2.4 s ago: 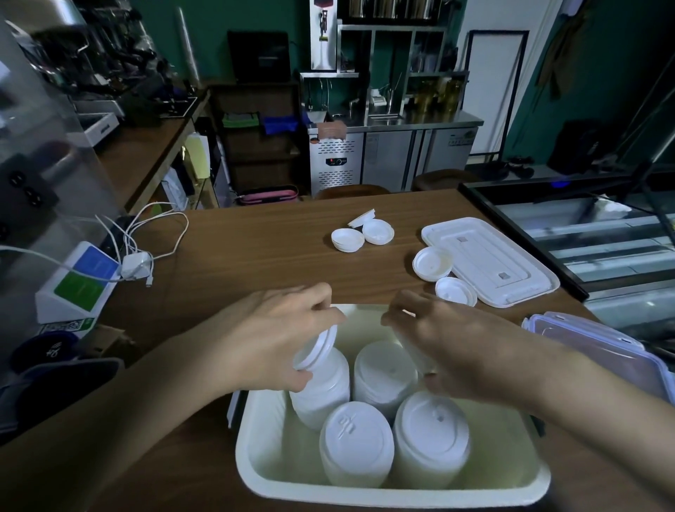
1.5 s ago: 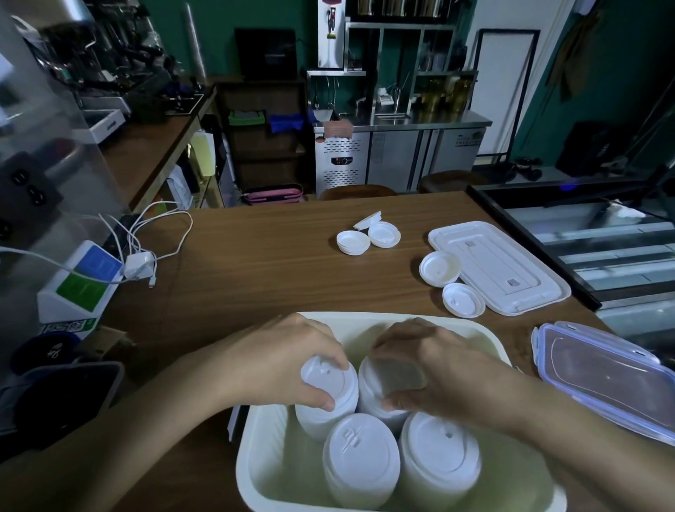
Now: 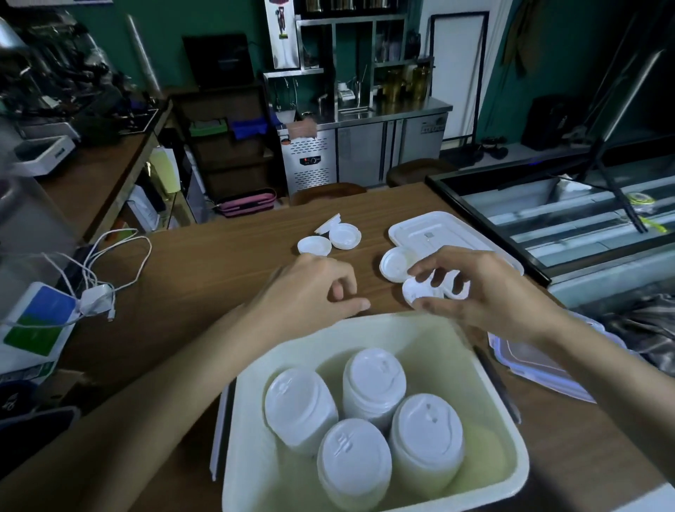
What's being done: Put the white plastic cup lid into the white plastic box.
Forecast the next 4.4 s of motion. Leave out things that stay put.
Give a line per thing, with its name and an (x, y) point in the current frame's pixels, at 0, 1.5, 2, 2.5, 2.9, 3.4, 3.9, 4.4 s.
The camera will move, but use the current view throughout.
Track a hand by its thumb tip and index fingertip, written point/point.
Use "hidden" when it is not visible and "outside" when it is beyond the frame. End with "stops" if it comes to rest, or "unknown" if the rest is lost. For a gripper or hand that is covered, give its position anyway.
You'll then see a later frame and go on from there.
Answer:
white plastic cup lid: (398, 264) (387, 269) (355, 262) (322, 293) (336, 341) (350, 433) (358, 453) (362, 458)
white plastic cup lid: (423, 291) (422, 286) (403, 261) (390, 288) (384, 334) (432, 391) (433, 425) (428, 433)
left hand: (368, 303)/(349, 299) (394, 283)/(375, 265) (365, 277)/(348, 262) (336, 327)/(334, 257) (352, 385)/(354, 290) (349, 483)/(362, 404) (360, 503)/(376, 431) (365, 495)/(381, 428)
right hand: (416, 306)/(413, 280) (421, 303)/(416, 264) (407, 284)/(405, 247) (400, 326)/(382, 260) (388, 384)/(368, 310) (441, 454)/(404, 361) (433, 482)/(396, 386) (432, 475)/(398, 402)

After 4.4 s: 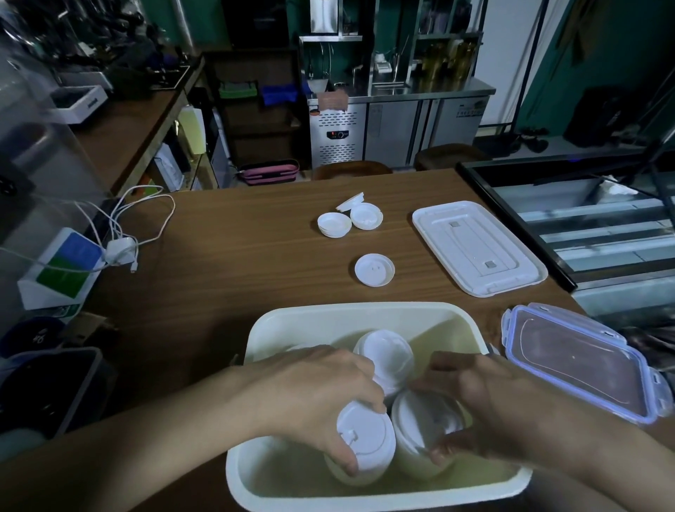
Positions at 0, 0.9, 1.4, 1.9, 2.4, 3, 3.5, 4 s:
white plastic cup lid: (374, 269) (374, 269) (374, 269) (372, 265) (380, 255) (385, 270) (403, 331) (385, 351)
white plastic cup lid: (334, 224) (334, 224) (334, 224) (335, 223) (331, 232) (322, 256) (315, 340) (316, 362)
left hand: (362, 467)/(384, 408) (368, 297)/(357, 287) (344, 241)/(330, 219) (348, 233)/(324, 213) (341, 248)/(327, 216) (314, 292)/(314, 225) (302, 379)/(343, 302) (308, 394)/(304, 355)
right hand: (430, 459)/(404, 386) (396, 303)/(400, 279) (375, 287)/(385, 249) (359, 279)/(375, 248) (374, 276)/(382, 241) (378, 308)/(384, 246) (393, 379)/(378, 301) (372, 390)/(369, 329)

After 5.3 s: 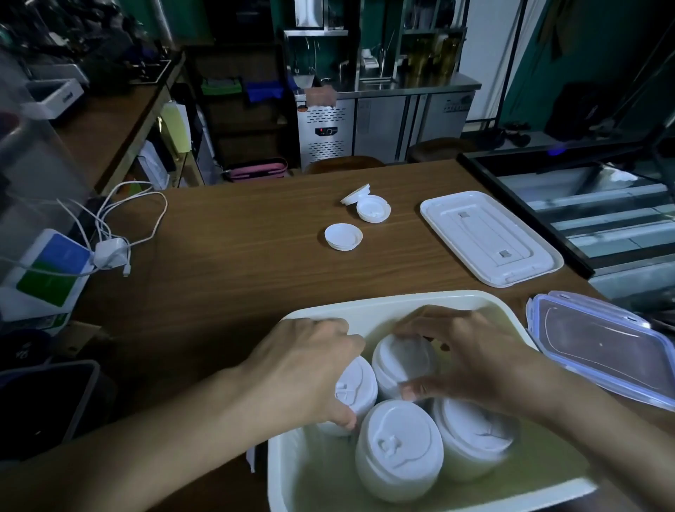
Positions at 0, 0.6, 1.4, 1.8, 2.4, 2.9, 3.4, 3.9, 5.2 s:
white plastic cup lid: (351, 384) (332, 378) (332, 378) (332, 378) (332, 378) (332, 378) (332, 378) (332, 378) hidden
white plastic cup lid: (343, 236) (343, 236) (343, 236) (342, 231) (339, 230) (335, 253) (350, 242) (350, 323) (342, 378)
white plastic cup lid: (373, 209) (373, 209) (373, 209) (372, 208) (376, 216) (386, 237) (396, 237) (438, 304) (409, 355)
left hand: (356, 424)/(337, 369) (370, 314)/(349, 289) (357, 246)/(326, 211) (354, 245)/(329, 214) (347, 248)/(336, 219) (340, 273)/(332, 237) (344, 280)/(341, 222) (353, 361)/(377, 280) (350, 402)/(363, 342)
right hand: (399, 395)/(389, 328) (394, 323)/(388, 278) (370, 231)/(382, 201) (359, 222)/(387, 193) (367, 228)/(379, 205) (379, 253)/(383, 223) (396, 266)/(390, 213) (438, 353)/(431, 284) (403, 394)/(388, 318)

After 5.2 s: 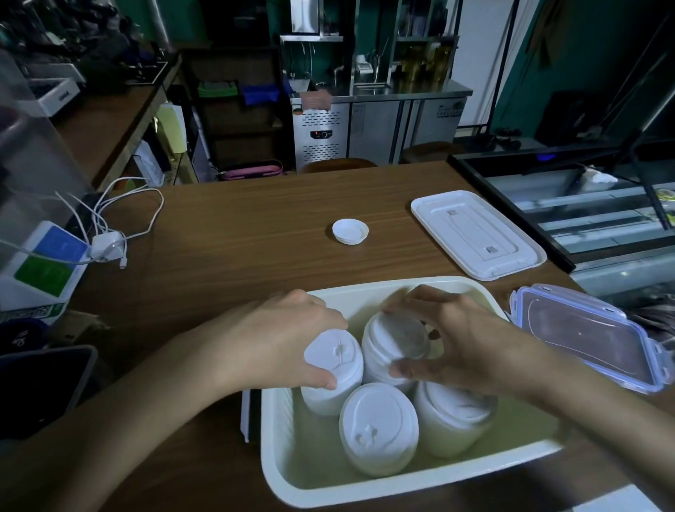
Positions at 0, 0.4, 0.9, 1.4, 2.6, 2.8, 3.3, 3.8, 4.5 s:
white plastic cup lid: (332, 358) (337, 365) (334, 354) (307, 266) stops
white plastic cup lid: (350, 230) (350, 230) (350, 230) (350, 230) (327, 252) (319, 306) (371, 409) (380, 413) (352, 284)
white plastic box: (401, 391) (401, 391) (401, 391) (401, 391) (401, 391) (401, 391) (401, 391) (401, 391) (395, 378)
left hand: (340, 380)/(353, 326) (344, 387)/(346, 337) (355, 379)/(338, 334) (344, 243)/(339, 226) (324, 283)/(338, 205) (324, 353)/(348, 260) (374, 449)/(405, 384) (398, 452)/(416, 382) (382, 458)/(366, 298)
right hand: (389, 371)/(377, 303) (383, 377)/(374, 313) (388, 365)/(379, 304) (376, 253)/(377, 230) (383, 264)/(377, 230) (399, 297)/(389, 261) (413, 336)/(405, 296) (413, 352)/(403, 318) (431, 366)/(429, 275)

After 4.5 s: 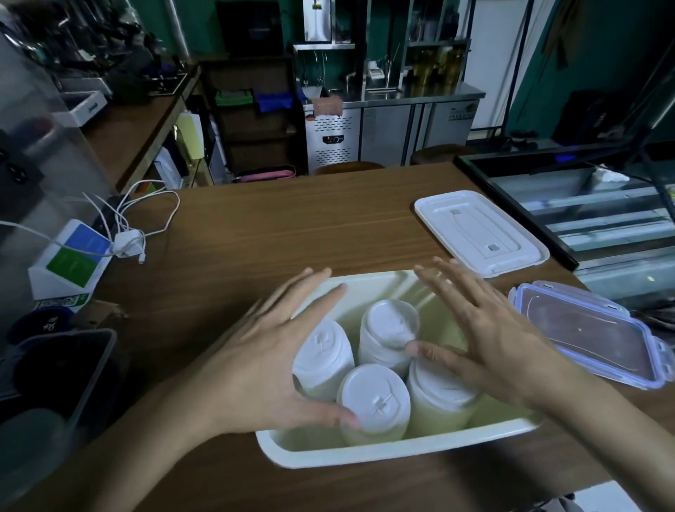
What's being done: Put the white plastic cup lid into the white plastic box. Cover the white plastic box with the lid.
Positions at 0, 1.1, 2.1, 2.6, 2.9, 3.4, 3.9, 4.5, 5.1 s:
white plastic box: (392, 369) (366, 264) (376, 266) stops
white rectangular box lid: (480, 232) (480, 232) (475, 233) (504, 215) (535, 189) (487, 95) (347, 93) (345, 228) (348, 249)
left hand: (361, 424)/(354, 284) (340, 237)/(331, 197) (489, 270)/(484, 267) (540, 230)/(538, 229) (546, 187)/(552, 170) (436, 74)/(435, 64) (265, 27)/(238, 46) (262, 177)/(259, 192) (281, 211)/(267, 218)
right hand: (415, 347)/(418, 265) (403, 215)/(398, 189) (533, 274)/(523, 252) (548, 237)/(543, 225) (591, 181)/(592, 175) (606, 61)/(611, 63) (463, 45)/(465, 33) (406, 182)/(430, 192) (405, 202)/(415, 199)

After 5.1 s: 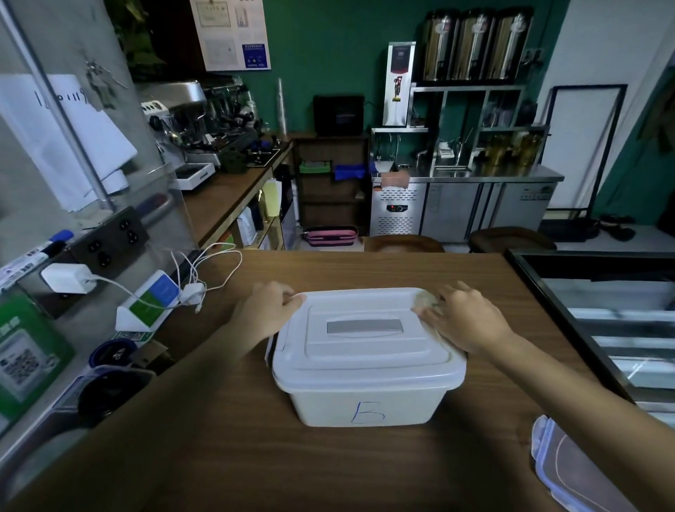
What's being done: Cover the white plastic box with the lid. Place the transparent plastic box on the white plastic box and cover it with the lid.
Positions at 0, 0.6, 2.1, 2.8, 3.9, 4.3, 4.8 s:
white rectangular box lid: (367, 336) (368, 335) (365, 326) (368, 317) (371, 311) stops
transparent plastic box with black and clear lids inside: (74, 428) (74, 428) (74, 428) (74, 428) (61, 448) (77, 434) (115, 345)
left hand: (306, 295)/(296, 297) (333, 334)/(321, 292) (344, 335)/(330, 296) (349, 326)/(337, 290) (73, 503)/outside (92, 501)/outside (96, 407)/(17, 308)
right hand: (419, 305)/(434, 301) (401, 325)/(411, 291) (402, 345)/(415, 304) (404, 332)/(413, 295) (98, 399)/(110, 364) (105, 386)/(117, 379) (174, 312)/(178, 299)

